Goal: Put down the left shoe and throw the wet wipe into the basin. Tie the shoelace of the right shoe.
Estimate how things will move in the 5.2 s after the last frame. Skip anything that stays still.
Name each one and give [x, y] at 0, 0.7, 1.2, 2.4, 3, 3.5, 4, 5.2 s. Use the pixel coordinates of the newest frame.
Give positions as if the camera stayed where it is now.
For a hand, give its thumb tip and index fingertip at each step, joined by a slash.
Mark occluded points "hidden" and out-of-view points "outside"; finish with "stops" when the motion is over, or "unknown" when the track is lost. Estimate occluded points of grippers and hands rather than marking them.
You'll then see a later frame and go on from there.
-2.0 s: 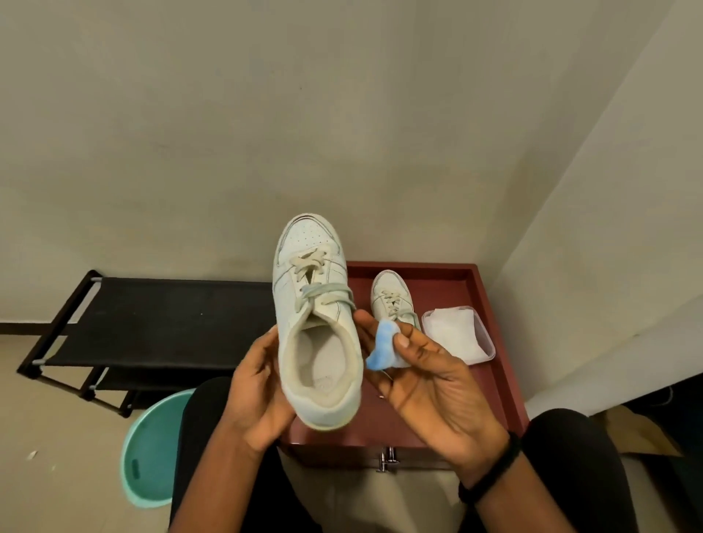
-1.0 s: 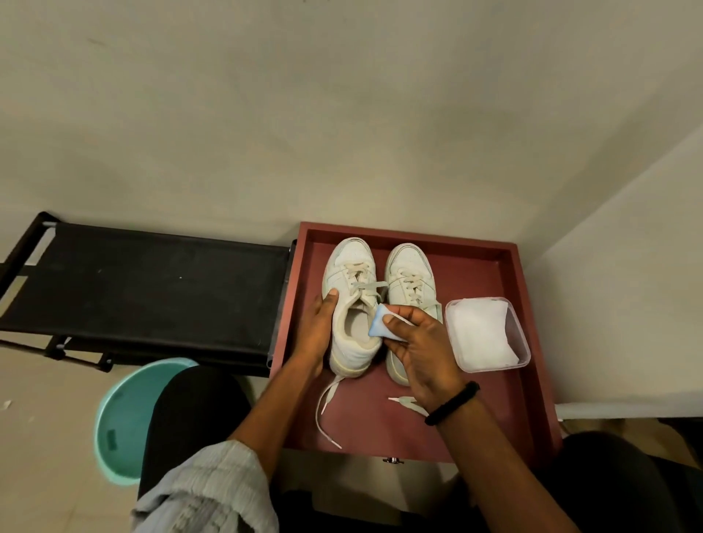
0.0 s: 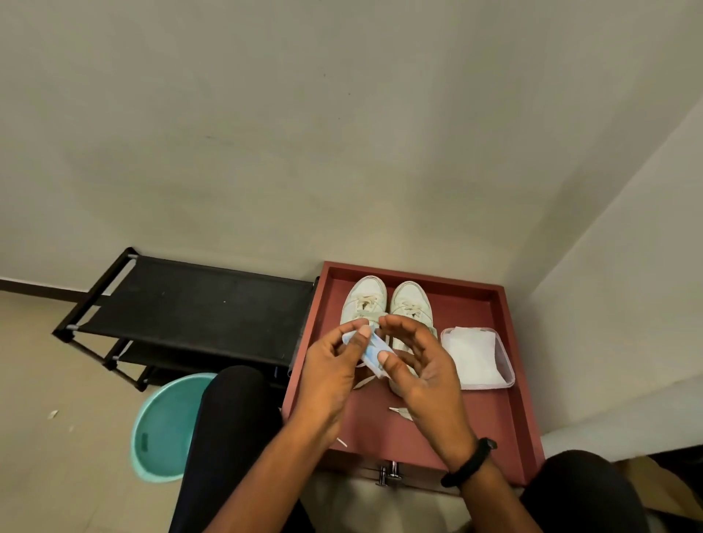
blue and white wet wipe: [371, 349] [353, 340] [237, 355] [195, 440] [195, 440] [195, 440] hidden hidden
left hand: [366, 331]/[372, 325] [321, 342]/[325, 324] [170, 367]/[168, 354] [96, 394]/[73, 386] [112, 351]/[61, 328] [125, 325]/[68, 297] [261, 298]/[216, 251] [377, 364]/[373, 332]
right hand: [380, 355]/[385, 320] [354, 335]/[350, 329] [198, 347]/[197, 339] [178, 356]/[182, 334] [151, 355]/[151, 293] [159, 335]/[160, 265] [262, 304]/[277, 239] [410, 378]/[421, 346]

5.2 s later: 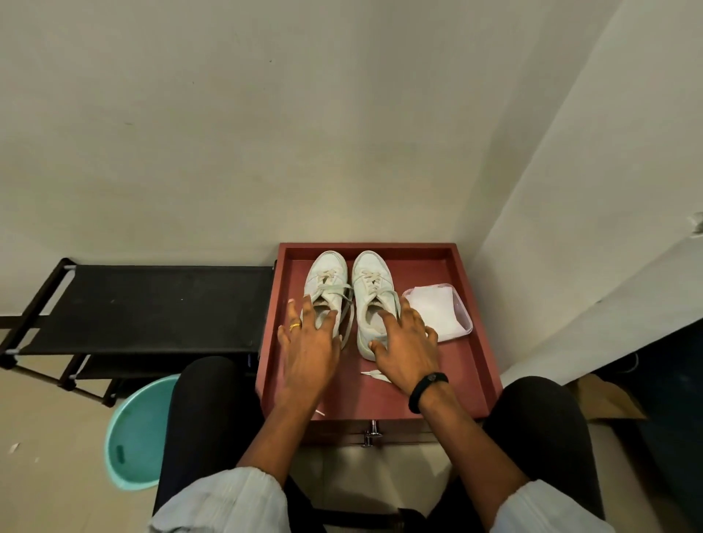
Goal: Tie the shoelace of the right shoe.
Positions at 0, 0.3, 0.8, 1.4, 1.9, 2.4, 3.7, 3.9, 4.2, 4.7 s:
white lace-up sneaker: [327, 295] [326, 298] [323, 311] stops
white lace-up sneaker: [375, 299] [375, 301] [376, 325] [377, 332] [378, 333] [377, 331] [374, 340] stops
left hand: [339, 334]/[331, 304] [329, 342]/[330, 312] [325, 356]/[328, 329] [373, 331]/[372, 312] [373, 332]/[371, 328] [370, 327]/[371, 320] [300, 296]/[292, 305] [335, 309]/[328, 329] [373, 321]/[363, 338] [362, 322]/[369, 330]
right hand: [372, 342]/[380, 310] [374, 347]/[380, 328] [375, 368]/[385, 357] [388, 351]/[388, 351] [391, 336]/[389, 338] [385, 334]/[383, 327] [435, 329]/[438, 328] [416, 338]/[415, 351] [392, 319]/[397, 351] [408, 331]/[396, 331]

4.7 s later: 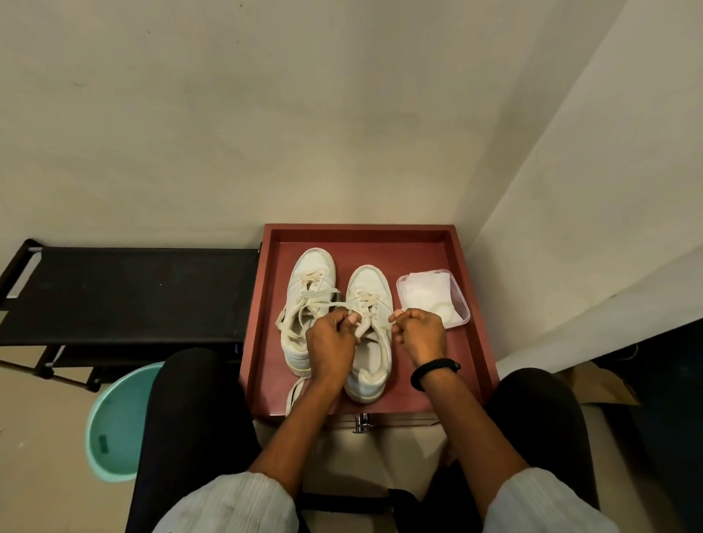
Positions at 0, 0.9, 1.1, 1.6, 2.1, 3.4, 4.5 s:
left hand: [353, 315]/[360, 323] [357, 331]/[365, 320] [354, 327]/[355, 317] [360, 320]/[361, 313] [361, 323]/[358, 318] [362, 324]/[358, 316] [366, 318]/[358, 325]
right hand: [402, 323]/[389, 324] [378, 299]/[374, 302] [361, 312]/[365, 315] [410, 287]/[410, 286] [452, 300]/[452, 277] [369, 334]/[367, 324] [377, 328]/[372, 326]

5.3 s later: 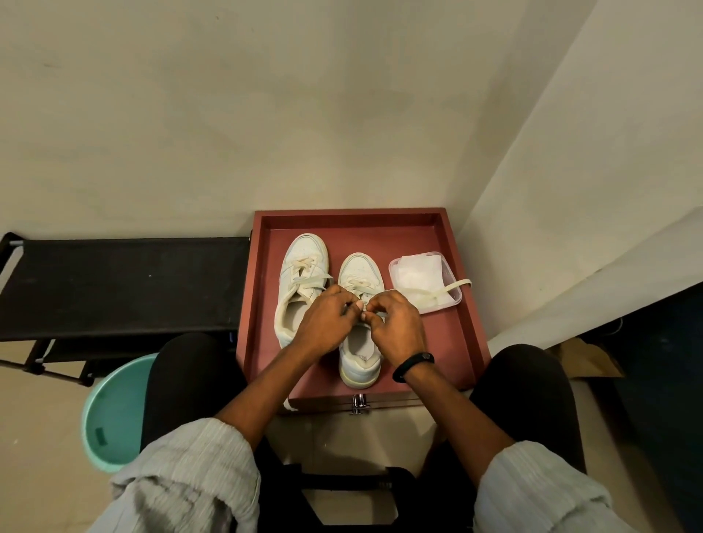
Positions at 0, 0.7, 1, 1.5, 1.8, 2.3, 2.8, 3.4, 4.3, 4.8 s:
left hand: [360, 301]/[359, 309] [356, 297]/[350, 304] [357, 298]/[351, 304] [354, 300]/[346, 303] [347, 297]/[342, 299] [286, 314]/[278, 309] [344, 326]/[346, 306] [242, 278]/[243, 283] [350, 307]/[351, 301] [348, 307]/[349, 307]
right hand: [363, 316]/[366, 313] [374, 312]/[376, 310] [372, 313]/[370, 314] [402, 287]/[404, 297] [458, 260]/[457, 270] [483, 281]/[479, 295] [464, 294]/[464, 309] [478, 297]/[475, 310] [378, 318]/[377, 312] [382, 316]/[381, 317]

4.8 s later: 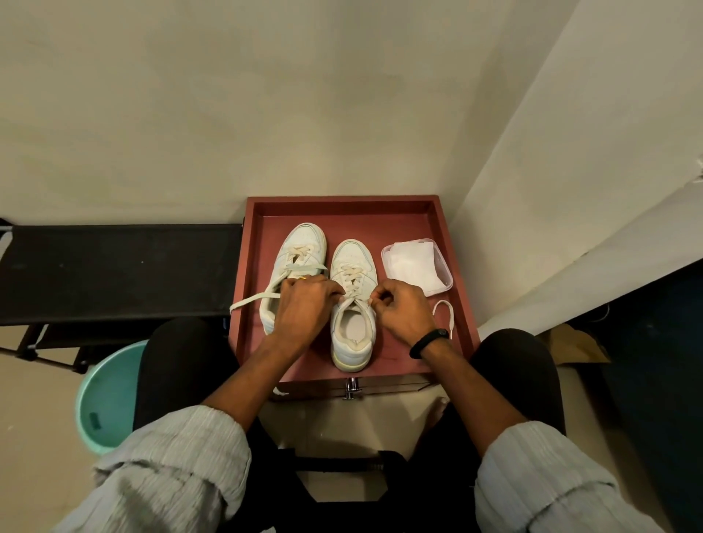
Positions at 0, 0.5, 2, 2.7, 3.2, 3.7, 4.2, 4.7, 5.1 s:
left hand: [340, 293]/[340, 293] [334, 291]/[332, 292] [336, 290]/[336, 295] [346, 275]/[353, 270] [354, 285]/[354, 278] [358, 284]/[350, 277] [354, 284]/[350, 281] [350, 277]/[348, 276] [350, 277]/[349, 277]
right hand: [373, 301]/[372, 302] [386, 300]/[382, 303] [392, 295]/[390, 300] [367, 277]/[363, 275] [365, 283]/[368, 274] [361, 282]/[358, 277] [360, 281]/[360, 275] [357, 282]/[352, 281] [354, 287]/[353, 285]

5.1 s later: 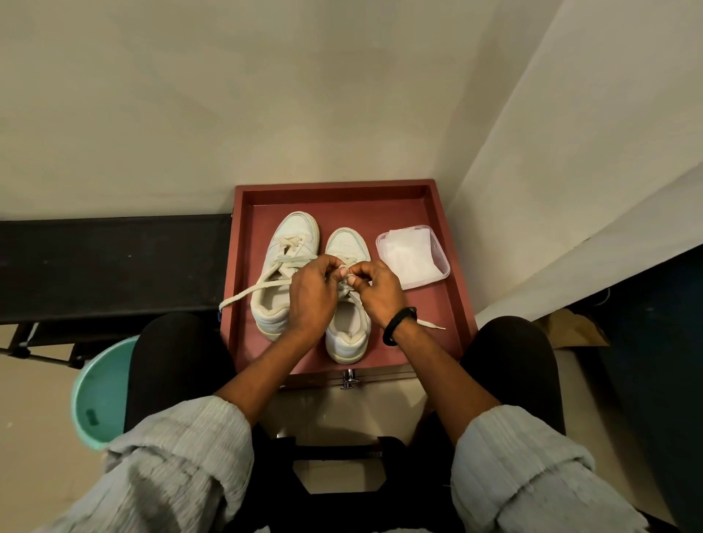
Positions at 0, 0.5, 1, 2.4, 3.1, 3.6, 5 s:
left hand: [342, 267]/[341, 267] [345, 265]/[339, 268] [344, 271]/[342, 273] [328, 262]/[321, 264] [336, 267]/[336, 255] [342, 261]/[338, 266] [334, 262]/[332, 261]
right hand: [347, 277]/[346, 275] [354, 276]/[359, 274] [349, 284]/[350, 284] [374, 311]/[387, 315] [373, 308]/[371, 308] [356, 308]/[358, 318] [371, 306]/[371, 312]

